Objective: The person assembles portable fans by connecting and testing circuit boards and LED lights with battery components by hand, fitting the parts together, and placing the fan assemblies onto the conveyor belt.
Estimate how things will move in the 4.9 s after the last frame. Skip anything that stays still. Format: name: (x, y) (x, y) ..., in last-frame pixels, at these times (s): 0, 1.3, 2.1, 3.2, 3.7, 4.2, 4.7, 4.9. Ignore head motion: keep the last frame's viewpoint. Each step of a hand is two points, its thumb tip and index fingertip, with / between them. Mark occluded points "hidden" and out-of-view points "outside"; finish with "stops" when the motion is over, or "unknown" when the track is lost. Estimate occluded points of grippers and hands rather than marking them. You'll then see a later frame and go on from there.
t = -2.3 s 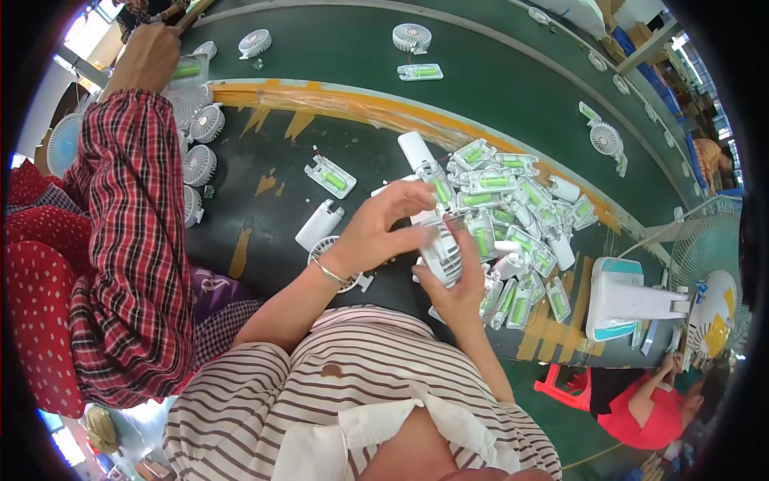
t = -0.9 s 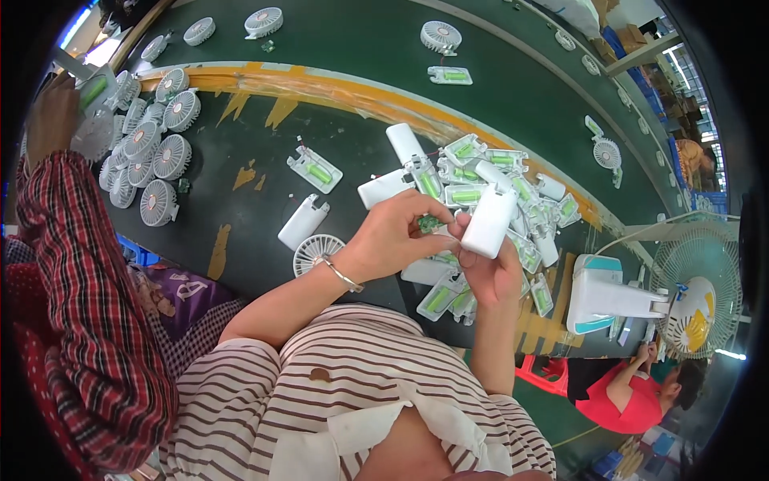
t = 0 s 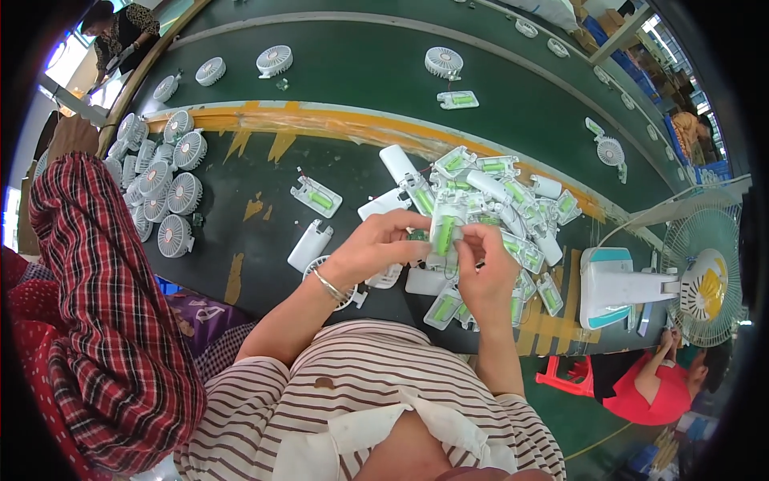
white round fan head with wired circuit board: (383, 274) (379, 254) (406, 271) (410, 266) (410, 268) hidden hidden hidden
white handle shell with green battery: (446, 231) (458, 268) hidden (448, 283) (443, 285) (443, 292) (439, 284) (434, 291)
left hand: (425, 247)/(433, 233) (425, 206)/(419, 214) (449, 248)/(450, 247) (422, 248)/(437, 237) (427, 257)/(435, 241) (422, 261)/(421, 241) (413, 257)/(416, 237) (411, 258)/(414, 241)
right hand: (461, 243)/(464, 231) (468, 254)/(472, 247) (466, 244)/(465, 239) (454, 260)/(457, 256) (449, 262)/(453, 260) (445, 268)/(449, 262) (441, 266)/(443, 259) (438, 267)/(439, 262)

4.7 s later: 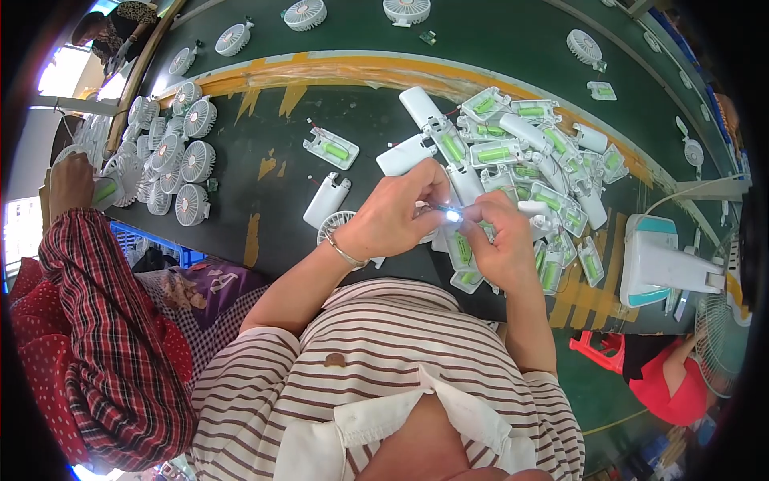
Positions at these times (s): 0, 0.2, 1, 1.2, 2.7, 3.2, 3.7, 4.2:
white round fan head with wired circuit board: hidden hidden (524, 49) (577, 28) stops
white round fan head with wired circuit board: (406, 8) (406, 8) (406, 8) (406, 8) (413, 262) (418, 266) (409, 261) (406, 257)
white handle shell with green battery: (461, 249) (455, 257) (552, 37) hidden hidden hidden hidden hidden
white handle shell with green battery: hidden hidden hidden hidden (515, 209) (488, 272) stops
left hand: (433, 218)/(436, 195) (431, 219)/(434, 200) (562, 19)/(555, 9) (514, 19)/(522, 18) (438, 208)/(453, 202) (449, 237)/(460, 223) (447, 220)/(450, 214) (435, 225)/(449, 215)
right hand: (466, 227)/(468, 220) (463, 228)/(463, 223) (554, 207)/(552, 188) (554, 216)/(548, 204) (544, 219)/(541, 203) (466, 240)/(467, 177) (468, 225)/(474, 221) (466, 234)/(467, 233)

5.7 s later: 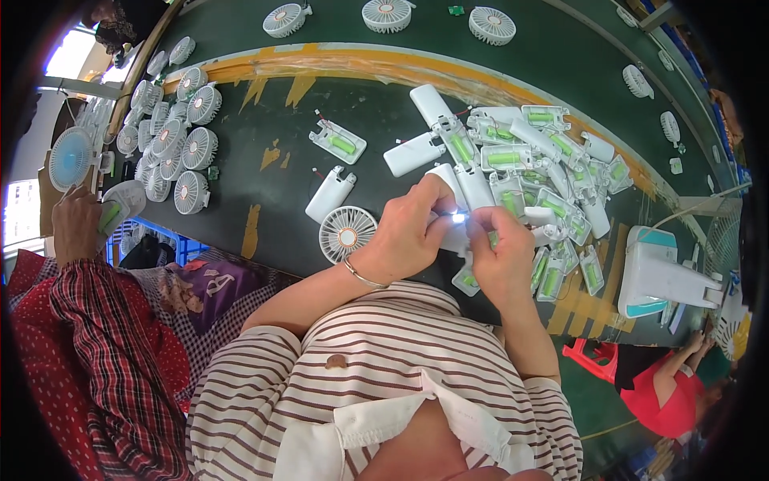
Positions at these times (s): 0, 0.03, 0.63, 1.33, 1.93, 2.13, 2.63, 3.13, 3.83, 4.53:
white round fan head with wired circuit board: (491, 25) (491, 25) (491, 25) (491, 25) (419, 182) (424, 201) (423, 232) hidden hidden hidden
white handle shell with green battery: hidden hidden (504, 194) (633, 69) stops
white handle shell with green battery: hidden hidden hidden hidden (484, 126) (491, 127) (503, 234) (489, 242) (477, 232) (466, 223)
left hand: (440, 221)/(443, 202) (440, 219)/(443, 201) (504, 154)/(506, 131) (487, 28)/(485, 20) (412, 155)/(420, 130) (428, 178)/(427, 156) (456, 208)/(469, 193) (456, 214)/(468, 202) (446, 213)/(461, 200) (448, 203)/(457, 191)
right hand: (472, 226)/(475, 223) (471, 227)/(474, 223) (549, 194)/(549, 175) (585, 198)/(584, 187) (482, 125)/(497, 125) (500, 126)/(508, 129) (500, 213)/(500, 207) (482, 221)/(481, 229) (474, 223)/(475, 226) (467, 211)/(468, 213)

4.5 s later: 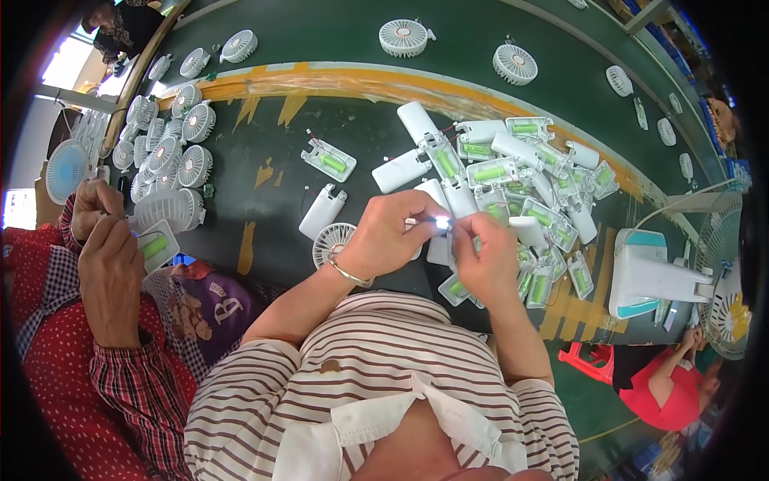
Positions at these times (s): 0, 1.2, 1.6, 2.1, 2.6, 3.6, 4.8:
white round fan head with wired circuit board: (514, 64) (514, 64) (556, 76) (395, 268) (390, 269) (410, 259) (417, 259)
white handle shell with green battery: (451, 250) (631, 85) stops
white handle shell with green battery: hidden hidden (557, 166) (528, 233) hidden hidden hidden
left hand: (435, 228)/(443, 216) (537, 65)/(547, 57) (556, 58)/(547, 53) (452, 195)/(449, 184) (446, 230)/(446, 226) (436, 237)/(450, 215) (431, 239)/(443, 226)
right hand: (453, 234)/(454, 235) (542, 150)/(540, 143) (572, 157)/(575, 154) (530, 213)/(527, 203) (458, 234)/(462, 205) (458, 235)/(463, 233) (461, 243)/(466, 239)

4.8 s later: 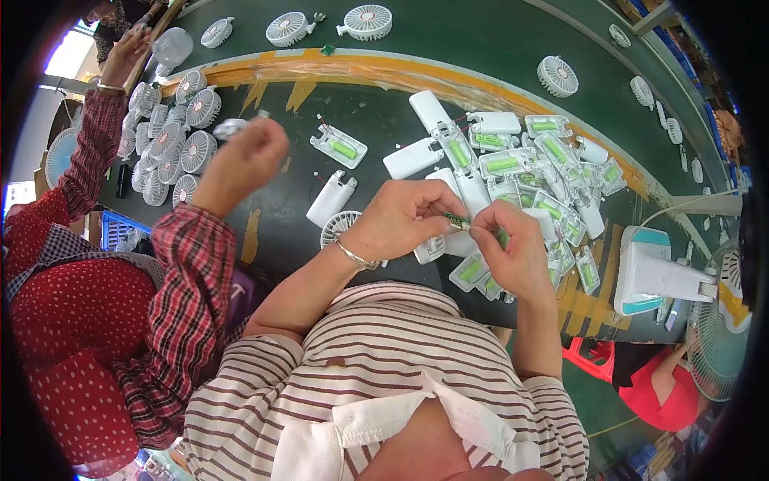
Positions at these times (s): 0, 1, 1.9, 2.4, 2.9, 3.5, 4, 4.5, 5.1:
white round fan head with wired circuit board: (429, 249) (437, 195) (682, 115) stops
white round fan head with wired circuit board: (556, 76) (556, 76) (592, 100) (573, 83) (488, 185) (395, 228) (411, 237) (411, 233) (421, 232)
white round fan head with wired circuit board: (367, 22) (367, 22) (418, 30) (362, 119) (320, 139) stops
white handle shell with green battery: hidden (470, 197) (686, 131) (686, 131) (686, 131) (686, 131) hidden hidden hidden
white handle shell with green battery: hidden hidden hidden hidden hidden (551, 143) (535, 198) (479, 223) (459, 234)
left hand: (446, 226)/(459, 213) (460, 155)/(462, 138) (450, 46)/(445, 18) (367, 140)/(377, 106) (468, 142)/(478, 135) (427, 178)/(429, 162) (444, 183)/(458, 175) (448, 199)/(461, 191) (451, 211)/(450, 208)
right hand: (476, 232)/(482, 228) (522, 198)/(513, 186) (588, 94)/(611, 94) (564, 82)/(592, 90) (477, 213)/(519, 168) (566, 172)/(556, 163) (560, 197)/(557, 189) (482, 212)/(478, 208) (457, 223)/(460, 214)

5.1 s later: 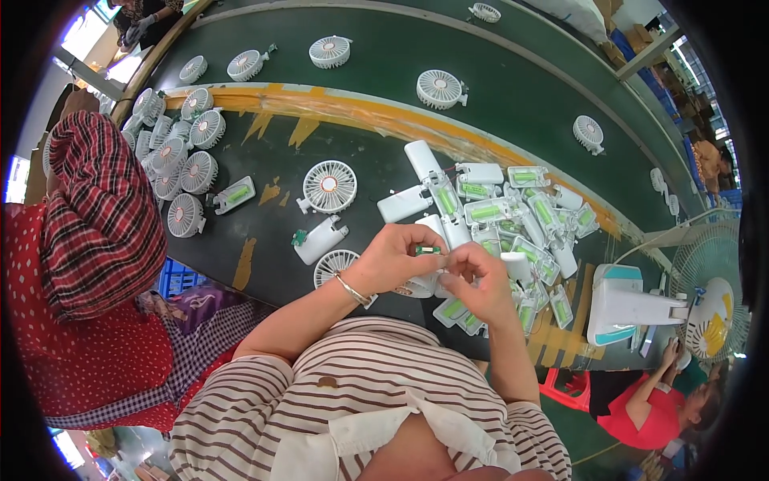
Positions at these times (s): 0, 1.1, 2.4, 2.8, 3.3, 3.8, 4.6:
white round fan head with wired circuit board: (417, 284) (420, 282) hidden (484, 100) (556, 49) stops
white round fan head with wired circuit board: (439, 88) (439, 88) (439, 88) (439, 88) (543, 124) (410, 298) (394, 315)
white handle shell with green battery: (447, 284) hidden (444, 272) (528, 89) (569, 86) stops
white handle shell with green battery: hidden hidden hidden hidden hidden (495, 251) (500, 227)
left hand: (440, 262)/(438, 258) (433, 265)/(439, 250) (440, 253)/(445, 242) (520, 56)/(519, 46) (527, 89)/(513, 91) (426, 240)/(422, 236) (431, 258)/(441, 235)
right hand: (444, 272)/(448, 264) (457, 270)/(458, 269) (459, 265)/(459, 250) (554, 172)/(554, 173) (518, 124)/(537, 113) (434, 295)/(436, 269) (541, 239)/(536, 224)

